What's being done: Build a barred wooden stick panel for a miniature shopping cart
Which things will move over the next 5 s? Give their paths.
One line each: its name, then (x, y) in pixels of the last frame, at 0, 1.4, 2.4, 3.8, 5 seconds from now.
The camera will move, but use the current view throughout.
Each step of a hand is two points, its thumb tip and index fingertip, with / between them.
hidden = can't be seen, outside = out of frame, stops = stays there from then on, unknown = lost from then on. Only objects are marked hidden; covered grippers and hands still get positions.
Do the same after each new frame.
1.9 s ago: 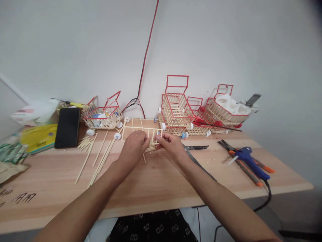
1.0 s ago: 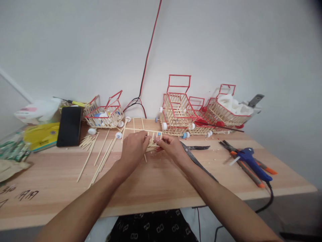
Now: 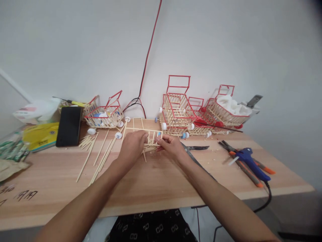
left hand: (146, 134)/(146, 142) (149, 140)/(146, 148) (147, 140)/(146, 147) (142, 129)/(144, 129) (148, 135)/(145, 139)

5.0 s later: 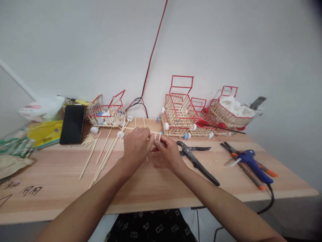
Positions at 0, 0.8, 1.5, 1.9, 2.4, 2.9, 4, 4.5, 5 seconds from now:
left hand: (151, 135)/(147, 139) (153, 136)/(148, 140) (151, 136)/(149, 141) (150, 137)/(150, 144) (146, 128)/(145, 139) (141, 126)/(143, 126) (152, 137)/(151, 142) (152, 136)/(152, 139) (152, 137)/(151, 142)
right hand: (154, 140)/(152, 143) (154, 140)/(153, 143) (154, 140)/(153, 142) (154, 140)/(153, 143) (156, 139)/(155, 141) (159, 136)/(158, 139) (155, 138)/(155, 142) stops

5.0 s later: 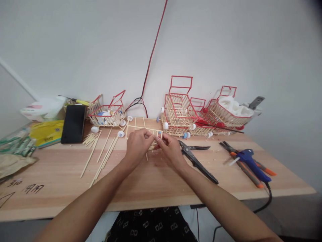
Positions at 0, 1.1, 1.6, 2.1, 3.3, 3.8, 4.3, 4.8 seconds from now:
left hand: (152, 136)/(151, 141) (152, 135)/(153, 137) (152, 134)/(152, 138) (153, 133)/(151, 140) (153, 135)/(149, 143) (152, 136)/(150, 143) (152, 137)/(149, 143) (146, 128)/(144, 134)

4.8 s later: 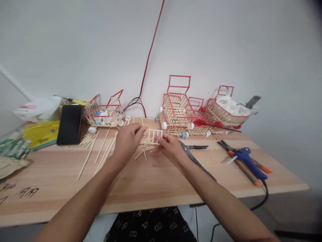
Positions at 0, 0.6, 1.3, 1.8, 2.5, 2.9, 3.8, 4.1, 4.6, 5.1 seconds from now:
barred wooden stick panel: (144, 136) (143, 142) (146, 143) (148, 145) (149, 146) (152, 139) (150, 139) (150, 139) (148, 138) (141, 135)
left hand: (145, 128)/(143, 135) (139, 133)/(141, 136) (144, 135)/(143, 139) (146, 138)/(147, 141) (148, 139)/(146, 143) (141, 125)/(138, 120) (142, 133)/(138, 136) (141, 133)/(138, 136) (139, 132)/(135, 134) (132, 129)/(128, 133)
right hand: (156, 137)/(156, 141) (159, 135)/(157, 142) (156, 139)/(153, 143) (157, 139)/(156, 144) (157, 139)/(155, 144) (162, 134)/(159, 139) (223, 138)/(216, 142) (249, 156)/(247, 155) (246, 155)/(244, 154) (217, 148)/(214, 149)

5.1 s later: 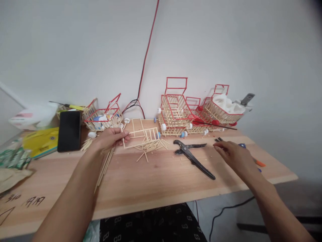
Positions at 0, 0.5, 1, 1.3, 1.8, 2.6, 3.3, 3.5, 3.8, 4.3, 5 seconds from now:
barred wooden stick panel: (141, 138) (139, 139) (144, 142) (146, 141) (146, 140) (145, 138) (142, 133) (143, 134) (144, 134) (146, 137) (150, 140)
short wooden stick: (146, 157) (146, 157) (146, 157) (146, 157) (146, 157) (146, 157) (149, 157) (150, 153) (151, 147) (153, 137) (152, 137)
left hand: (132, 134)/(128, 137) (132, 135)/(128, 137) (136, 137)/(133, 139) (139, 137)/(136, 138) (139, 137)/(137, 138) (137, 136)/(135, 137) (130, 132)/(131, 134) (131, 133)/(131, 134) (132, 133)/(132, 134) (137, 135)/(136, 136) (141, 137)/(140, 137)
right hand: (214, 146)/(212, 147) (160, 150)/(159, 151) (153, 140)/(154, 143) (149, 139)/(151, 143) (150, 139)/(152, 143) (151, 143)/(153, 147) (149, 155)/(145, 157) (150, 157)/(149, 159) (152, 155)/(151, 155) (154, 139)/(154, 140) (154, 139)/(156, 141)

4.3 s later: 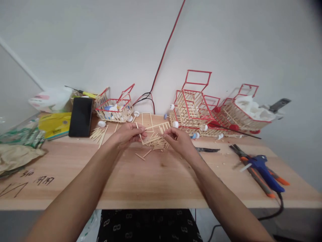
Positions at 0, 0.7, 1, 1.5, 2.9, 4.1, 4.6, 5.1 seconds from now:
barred wooden stick panel: (155, 132) (159, 136) (159, 135) (158, 135) (153, 140) (156, 139) stops
blue hot glue gun: (261, 166) (261, 166) (261, 166) (261, 166) (261, 166) hidden (263, 166) (240, 157)
short wooden stick: (163, 134) (162, 133) (162, 133) (162, 133) (161, 131) (156, 132) stops
left hand: (147, 130)/(145, 131) (151, 133)/(150, 132) (152, 133)/(150, 132) (152, 132)/(150, 132) (140, 130)/(140, 129) (161, 133)/(157, 136) stops

